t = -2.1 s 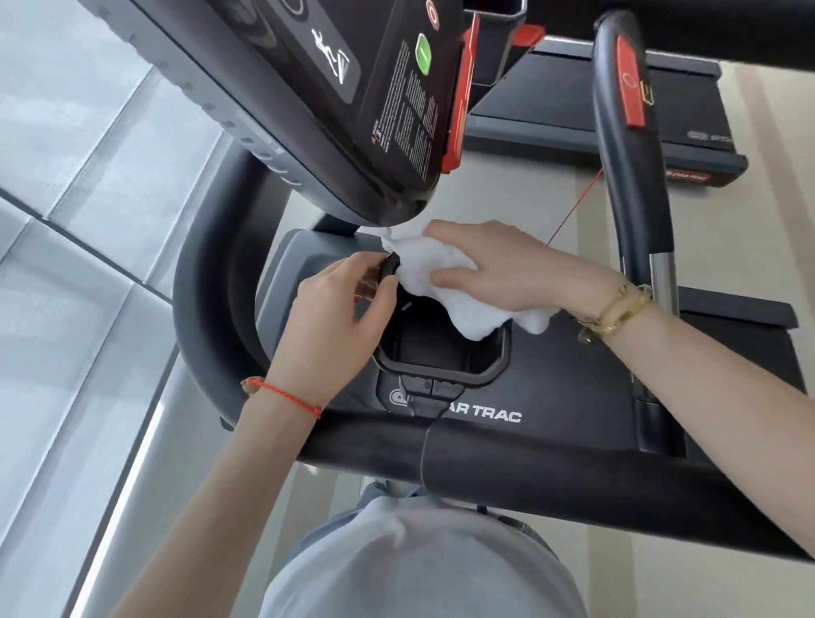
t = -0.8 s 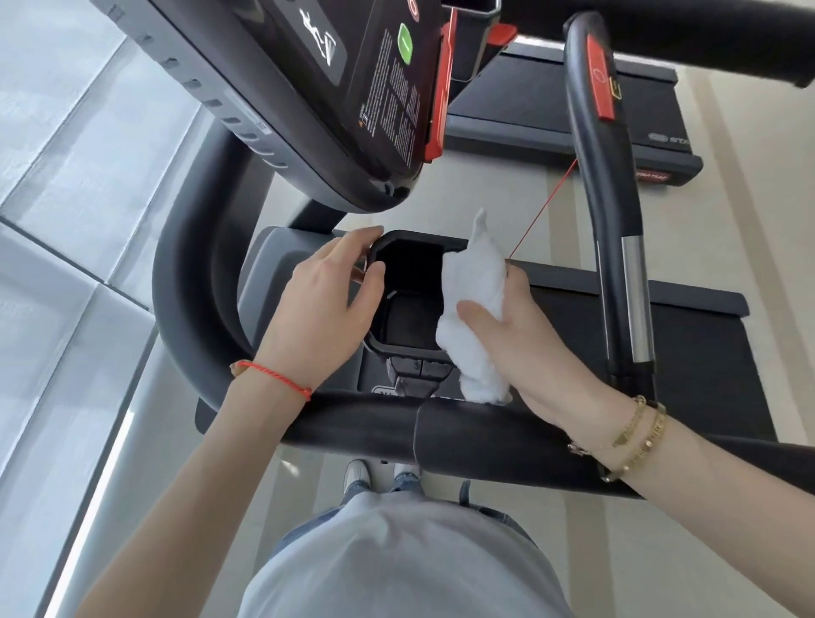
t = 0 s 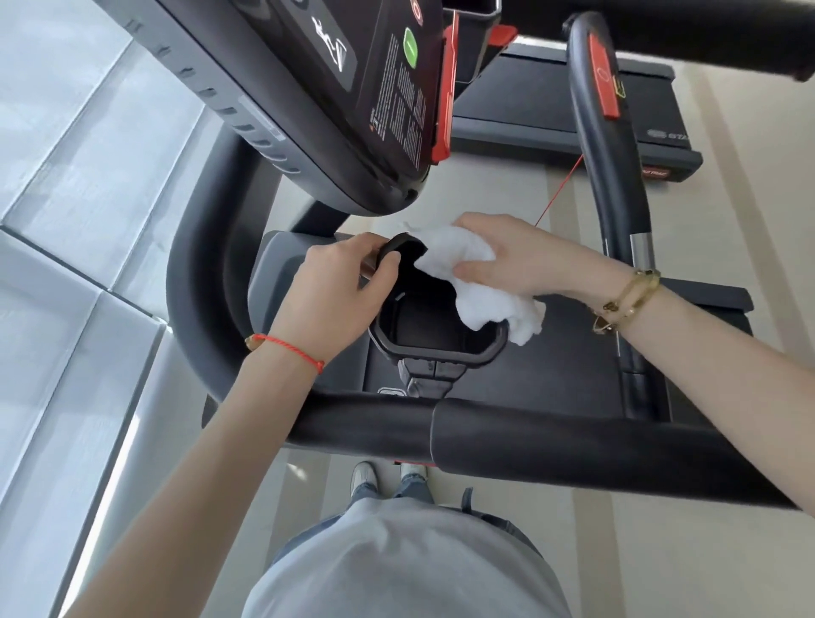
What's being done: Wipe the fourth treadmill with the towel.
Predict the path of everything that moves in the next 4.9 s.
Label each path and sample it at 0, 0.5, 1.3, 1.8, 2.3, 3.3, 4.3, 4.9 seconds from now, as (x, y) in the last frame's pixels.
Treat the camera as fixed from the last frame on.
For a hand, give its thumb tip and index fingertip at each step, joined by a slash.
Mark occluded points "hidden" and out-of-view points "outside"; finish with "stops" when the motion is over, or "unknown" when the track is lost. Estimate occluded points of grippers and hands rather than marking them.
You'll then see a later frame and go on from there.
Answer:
white towel: (474, 280) (463, 275) (476, 284) (534, 312) (470, 344) (449, 336) (459, 327) (472, 316)
left hand: (392, 250)/(396, 251) (389, 253)/(395, 258) (389, 252)/(395, 249) (392, 253)/(393, 255) (394, 252)/(393, 253) (377, 242)/(367, 285) (380, 247)/(389, 258) (381, 247)/(389, 254)
right hand: (453, 265)/(453, 251) (436, 267)/(444, 256) (453, 262)/(451, 253) (536, 290)/(509, 242) (431, 367)/(459, 353) (384, 351)/(427, 348) (372, 353)/(415, 341) (459, 333)/(477, 261)

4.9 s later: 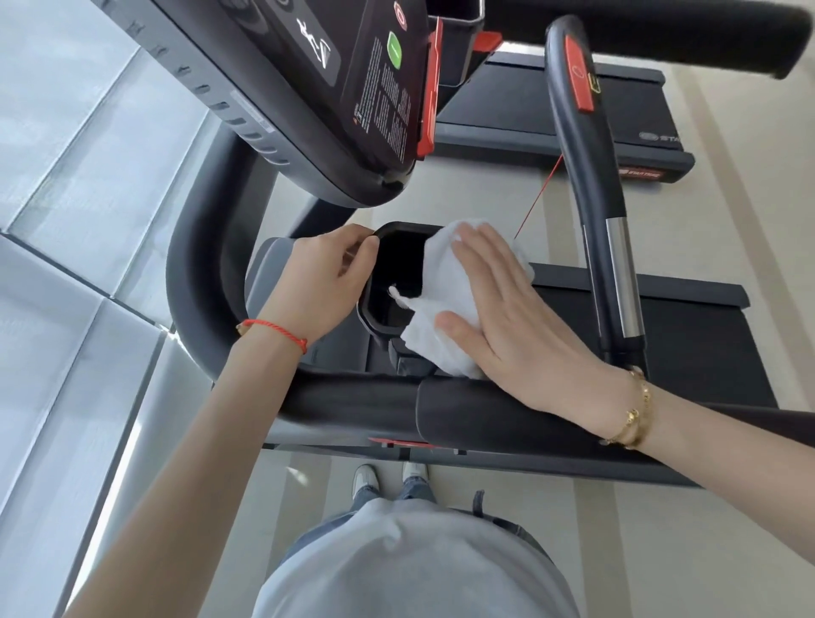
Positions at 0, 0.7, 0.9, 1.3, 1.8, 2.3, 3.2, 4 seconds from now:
white towel: (456, 297) (458, 283) (442, 264) (451, 271) (446, 270) (447, 268) (457, 280) (460, 278)
right hand: (443, 311)/(460, 246) (450, 275)/(451, 212) (420, 243)/(401, 206) (442, 249)/(415, 204) (438, 250)/(411, 203) (433, 247)/(408, 202) (444, 246)/(431, 210) (456, 255)/(456, 213)

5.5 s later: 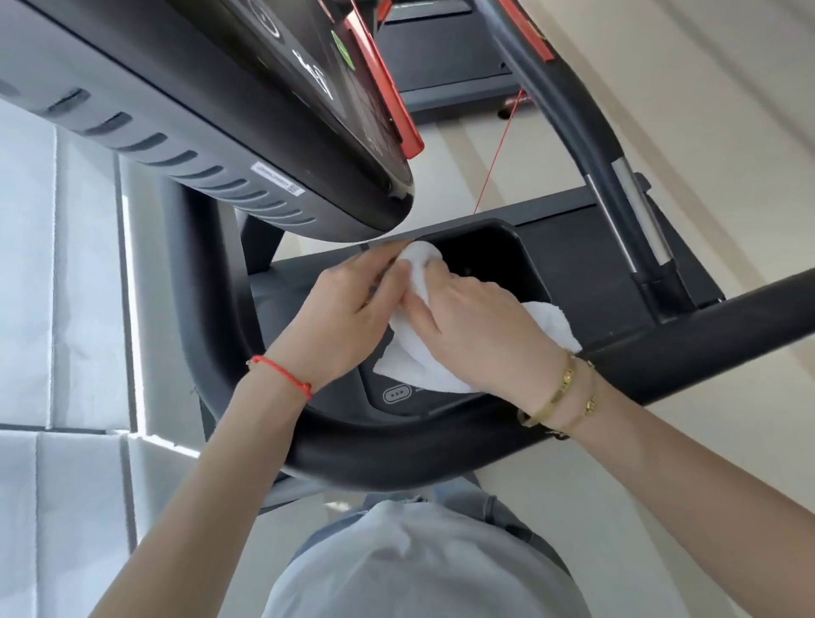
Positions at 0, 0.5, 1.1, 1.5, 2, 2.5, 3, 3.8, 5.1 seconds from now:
white towel: (452, 331) (494, 342) (491, 295) (493, 283) (459, 277) (477, 273) (551, 301) (536, 339) (637, 366)
left hand: (399, 262)/(425, 246) (420, 283)/(408, 237) (426, 287)/(397, 240) (421, 287)/(393, 247) (418, 288)/(402, 251) (416, 291)/(400, 253) (412, 290)/(395, 254) (399, 272)/(396, 253) (570, 391)/(569, 366)
right hand: (394, 290)/(420, 274) (494, 358)/(499, 339) (500, 279)/(500, 210) (491, 275)/(477, 199) (442, 255)/(421, 224) (464, 251)/(459, 225) (561, 293)/(529, 219) (547, 359)/(500, 314) (657, 352)/(650, 347)

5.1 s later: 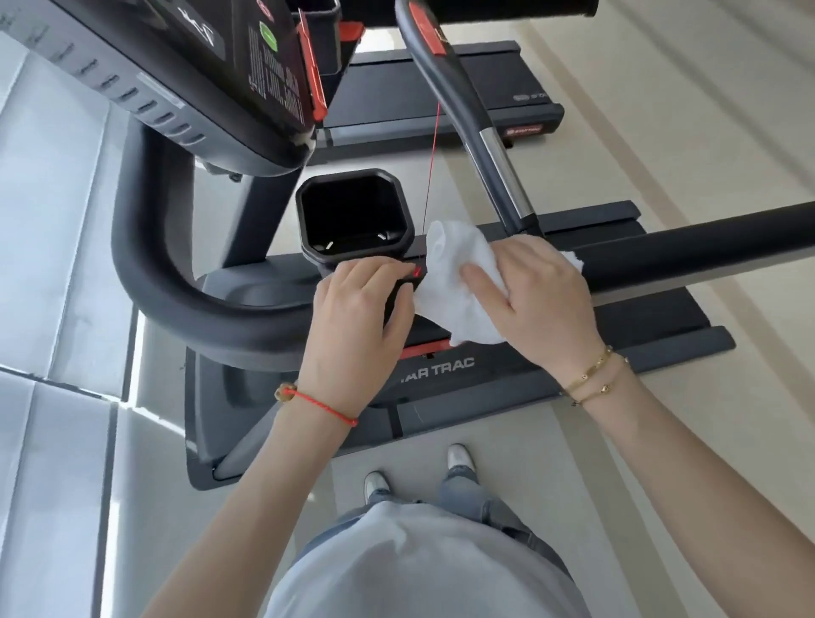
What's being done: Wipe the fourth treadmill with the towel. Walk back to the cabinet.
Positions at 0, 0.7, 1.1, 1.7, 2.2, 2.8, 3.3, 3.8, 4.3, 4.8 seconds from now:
white towel: (469, 282) (625, 253) (703, 240) (743, 234) outside outside outside outside outside outside
left hand: (400, 290)/(409, 276) (567, 258)/(562, 253) (645, 243)/(639, 240) (681, 239)/(674, 231) (765, 259)/(765, 249) (808, 340)/outside outside outside outside outside
right hand: (471, 261)/(489, 273) (651, 230)/(646, 246) (727, 217)/(723, 232) (760, 214)/(755, 223) outside outside outside outside outside outside

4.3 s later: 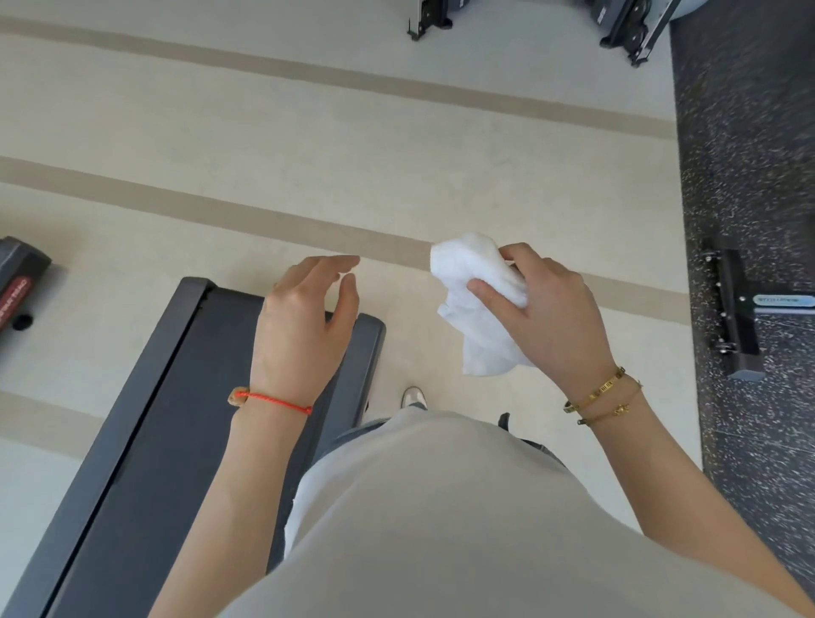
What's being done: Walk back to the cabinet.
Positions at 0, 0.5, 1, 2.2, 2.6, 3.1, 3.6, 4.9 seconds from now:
white towel: (479, 303) (449, 138) outside outside outside outside outside outside
left hand: (342, 278)/(352, 264) (337, 112)/(346, 104) outside outside outside outside outside outside
right hand: (476, 281)/(499, 270) (448, 113)/(465, 115) outside outside outside outside outside outside

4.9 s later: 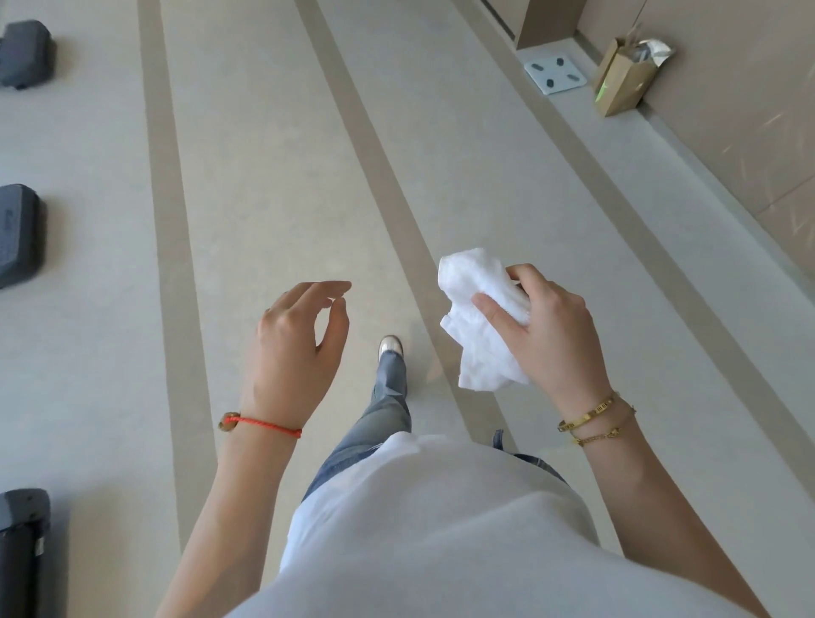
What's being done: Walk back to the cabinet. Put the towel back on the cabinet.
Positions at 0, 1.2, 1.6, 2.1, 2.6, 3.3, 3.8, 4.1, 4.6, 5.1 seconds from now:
white towel: (483, 319) outside outside outside outside outside outside outside outside outside
left hand: (330, 304)/(344, 289) outside outside outside outside outside outside outside outside outside
right hand: (480, 295)/(506, 292) outside outside outside outside outside outside outside outside outside

